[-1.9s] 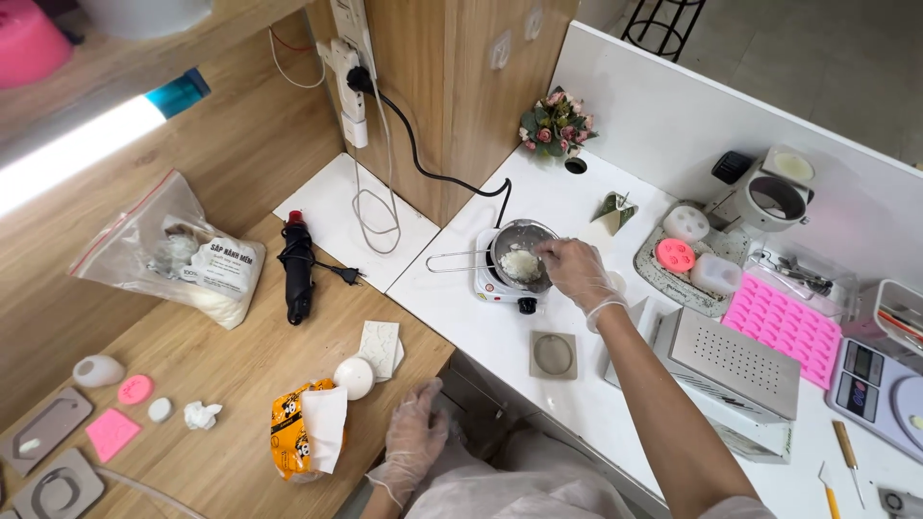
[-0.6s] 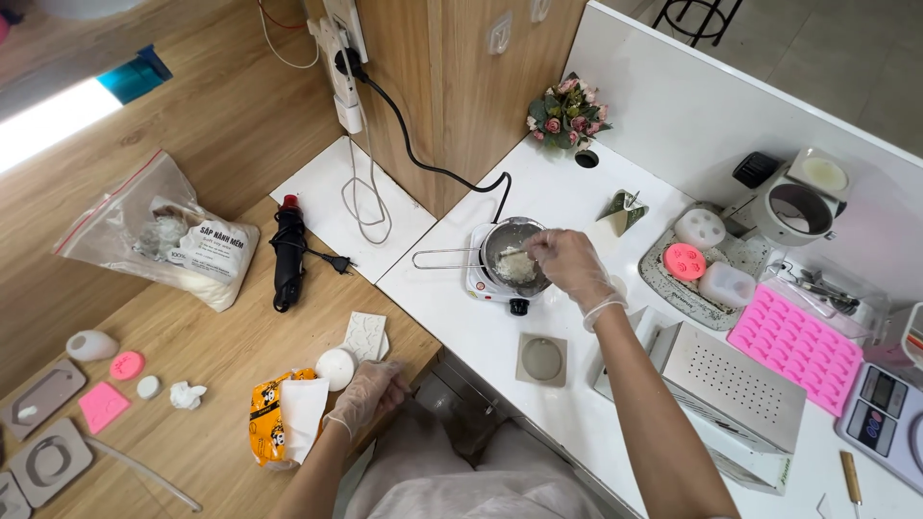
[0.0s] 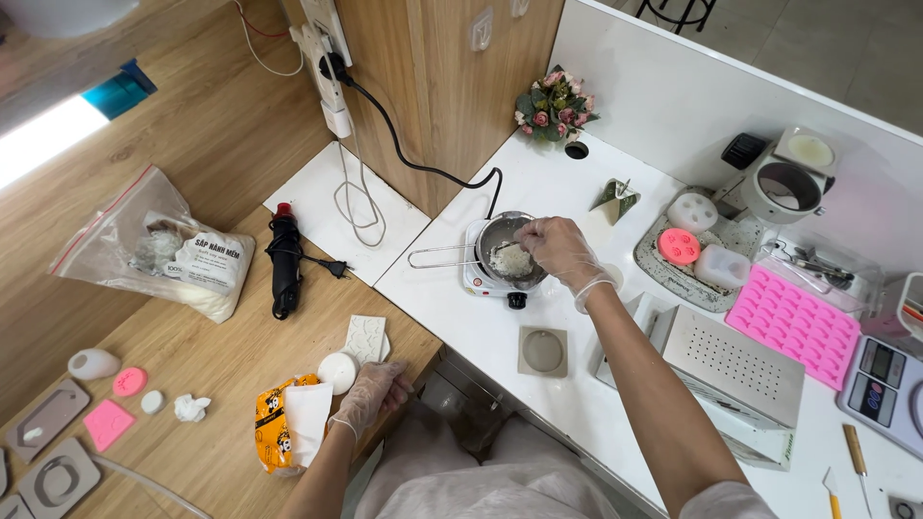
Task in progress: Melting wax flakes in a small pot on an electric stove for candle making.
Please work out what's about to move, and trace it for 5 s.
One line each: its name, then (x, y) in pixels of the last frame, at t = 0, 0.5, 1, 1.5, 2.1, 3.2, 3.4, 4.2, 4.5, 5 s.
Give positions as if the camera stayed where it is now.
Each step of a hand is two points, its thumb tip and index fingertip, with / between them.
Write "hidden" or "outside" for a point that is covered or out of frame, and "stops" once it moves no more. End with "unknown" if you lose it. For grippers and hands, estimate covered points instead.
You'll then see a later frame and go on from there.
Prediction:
thin metal stirring spoon: (511, 244) (514, 251) (534, 230) (529, 243) (541, 239) (520, 226) (523, 236) (525, 244) (525, 247) (528, 240)
right hand: (529, 237)/(520, 235) (529, 250)/(517, 252) (548, 239)/(542, 232) (542, 250)/(535, 243) (550, 251)/(545, 247) (534, 231)/(532, 236) (538, 236)/(535, 237) (542, 236)/(535, 238) (539, 238)/(534, 241) (536, 241)/(532, 245)

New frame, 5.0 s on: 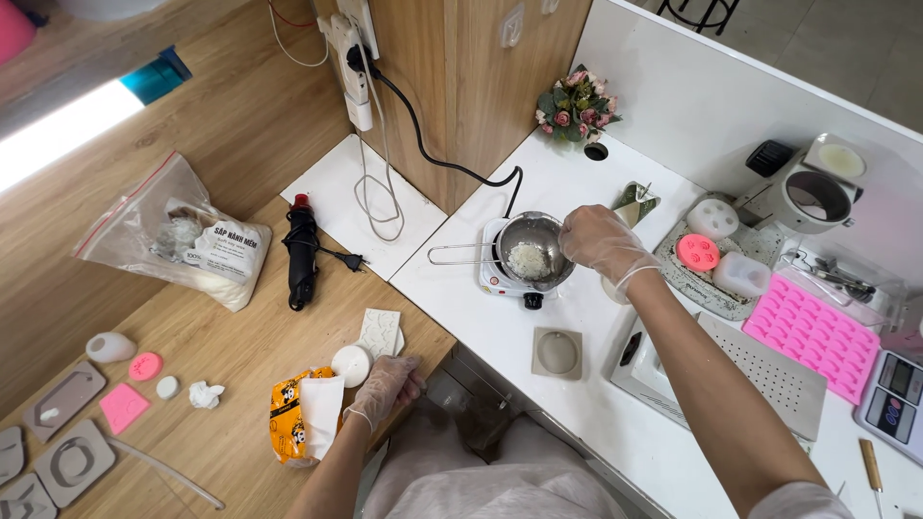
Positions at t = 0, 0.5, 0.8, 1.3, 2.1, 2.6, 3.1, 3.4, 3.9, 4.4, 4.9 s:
thin metal stirring spoon: (555, 239) (550, 252) (535, 259) (536, 253) (568, 250) (549, 263) (568, 245) (548, 247) (571, 252) (539, 257) (541, 257)
left hand: (416, 358)/(422, 380) (417, 359)/(423, 380) (417, 358)/(422, 380) (416, 358)/(422, 380) (417, 358)/(421, 380) (418, 358)/(421, 380) (415, 357)/(420, 379) (416, 357)/(421, 378) (451, 312)/(450, 316) (467, 271)/(464, 243) (469, 273)/(458, 234)
right hand: (564, 241)/(558, 244) (562, 249)/(559, 252) (547, 250)/(544, 257) (555, 244)/(548, 247) (587, 243)/(582, 250) (574, 261)/(565, 259) (583, 244)/(577, 248) (568, 248)/(561, 245) (581, 258)/(577, 253) (559, 269)/(551, 260) (560, 270)/(552, 265)

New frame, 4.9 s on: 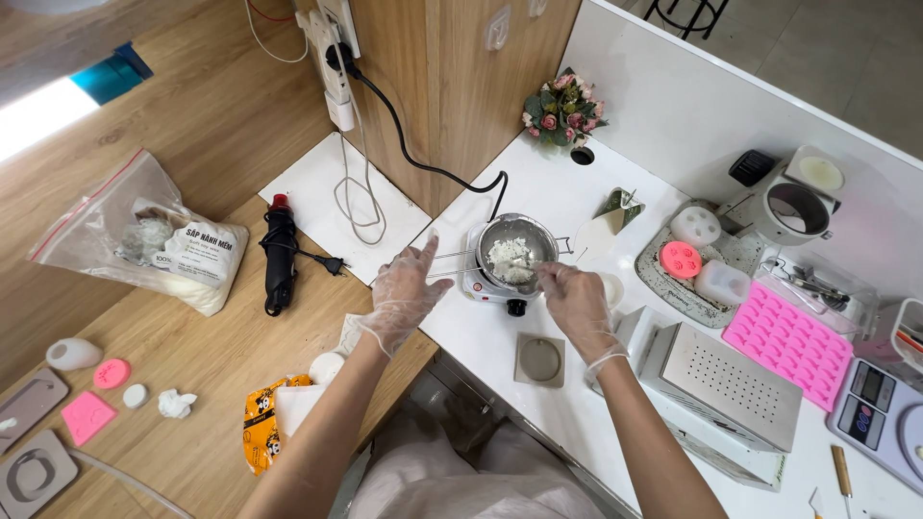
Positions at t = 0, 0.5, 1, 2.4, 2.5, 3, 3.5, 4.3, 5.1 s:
thin metal stirring spoon: (524, 267) (532, 253) (548, 255) (533, 266) (547, 265) (531, 256) (521, 249) (528, 270) (539, 250)
left hand: (449, 283)/(439, 242) (427, 391)/(435, 340) (414, 391)/(436, 345) (415, 392)/(435, 345) (418, 388)/(436, 343) (472, 283)/(455, 249) (463, 277)/(457, 250) stops
right hand: (542, 280)/(534, 276) (548, 262)/(542, 255) (559, 266)/(551, 260) (552, 272)/(546, 273) (561, 269)/(554, 266) (544, 258)/(535, 253) (534, 245)/(523, 242) (540, 265)/(536, 270) (553, 255)/(542, 259)

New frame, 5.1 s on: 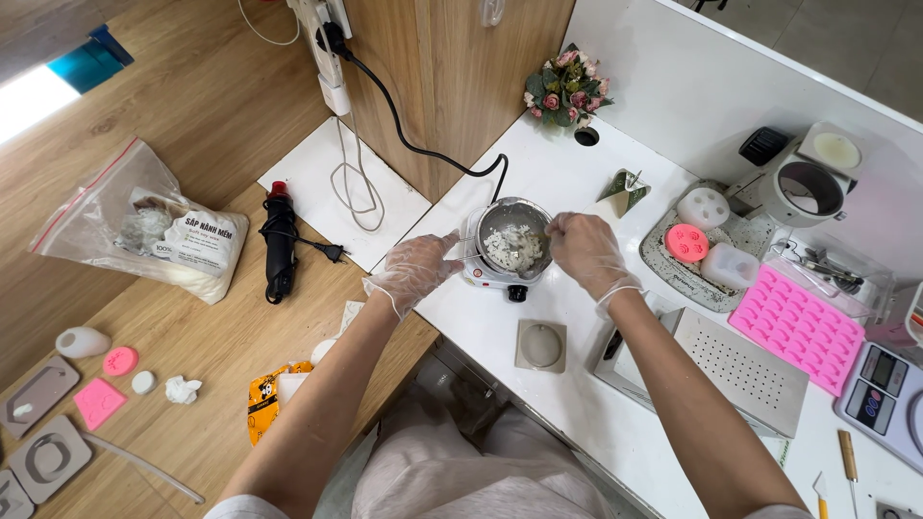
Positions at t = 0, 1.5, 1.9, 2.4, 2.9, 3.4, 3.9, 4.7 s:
thin metal stirring spoon: (544, 236) (531, 251) (533, 251) (522, 242) (549, 240) (532, 244) (526, 244) (541, 233)
right hand: (557, 242)/(547, 246) (548, 249)/(553, 253) (553, 252)/(552, 254) (541, 231)/(534, 236) (571, 246)/(576, 248) (544, 238)/(546, 250) (545, 234)/(536, 237) (555, 236)/(554, 235)

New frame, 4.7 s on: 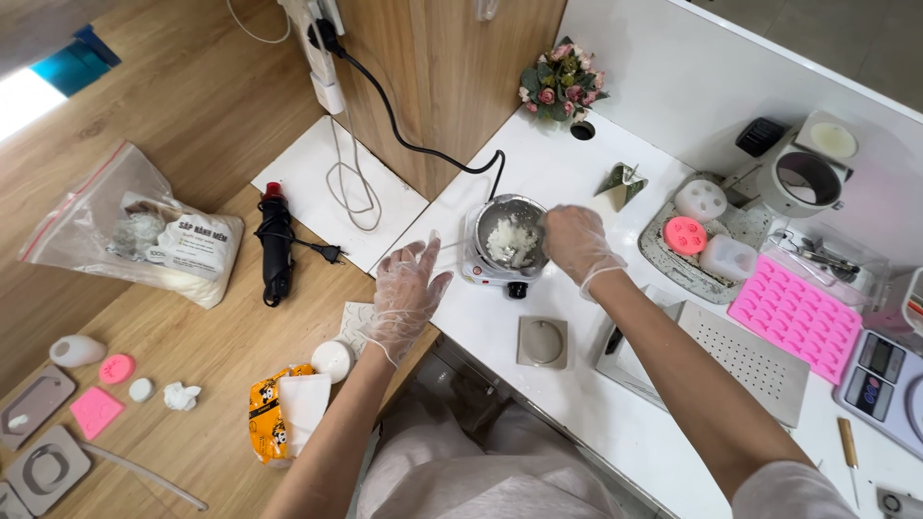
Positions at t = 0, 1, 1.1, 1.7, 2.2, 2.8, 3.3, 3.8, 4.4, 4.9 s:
thin metal stirring spoon: (537, 232) (541, 258) (528, 265) (520, 248) (539, 227) (538, 260) (525, 251) (526, 254) (522, 253) (546, 252)
left hand: (449, 277)/(435, 241) (444, 278)/(435, 250) (445, 279)/(437, 250) (446, 280)/(438, 253) (446, 280)/(437, 252) (451, 282)/(437, 255) (453, 281)/(439, 253) (449, 330)/(429, 304) (454, 321)/(439, 289) (452, 323)/(436, 290)
right hand: (551, 234)/(550, 234) (557, 255)/(563, 258) (552, 261)/(556, 265) (537, 247)/(537, 249) (558, 230)/(557, 233) (551, 253)/(557, 255) (544, 253)/(546, 252) (540, 271)/(537, 260) (538, 270)/(535, 264) (572, 250)/(567, 249)

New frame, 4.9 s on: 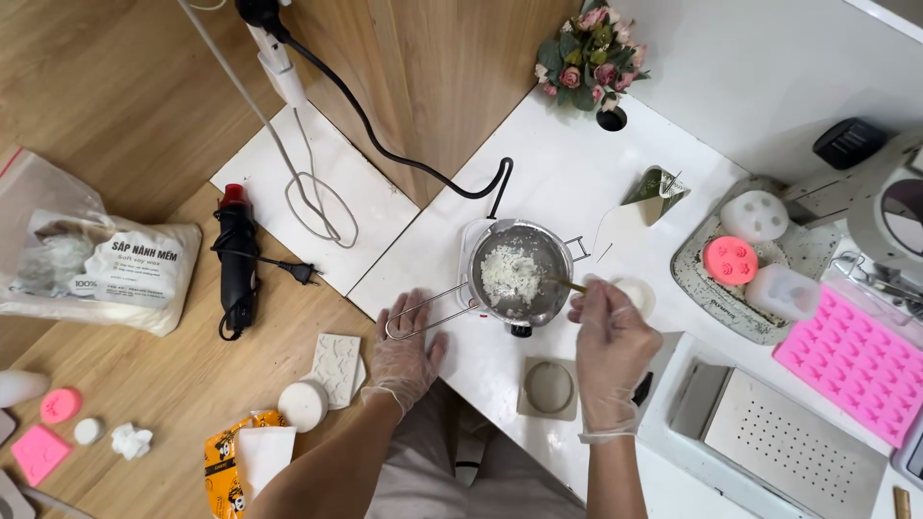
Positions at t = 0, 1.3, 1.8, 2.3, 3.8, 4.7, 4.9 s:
thin metal stirring spoon: (562, 284) (514, 294) (536, 293) (557, 289) (552, 291) (527, 299) (543, 296)
right hand: (596, 285)/(589, 283) (543, 311)/(536, 304) (557, 311)/(555, 299) (580, 302)/(575, 292) (565, 304)/(559, 291) (552, 310)/(549, 300) (566, 307)/(559, 299)

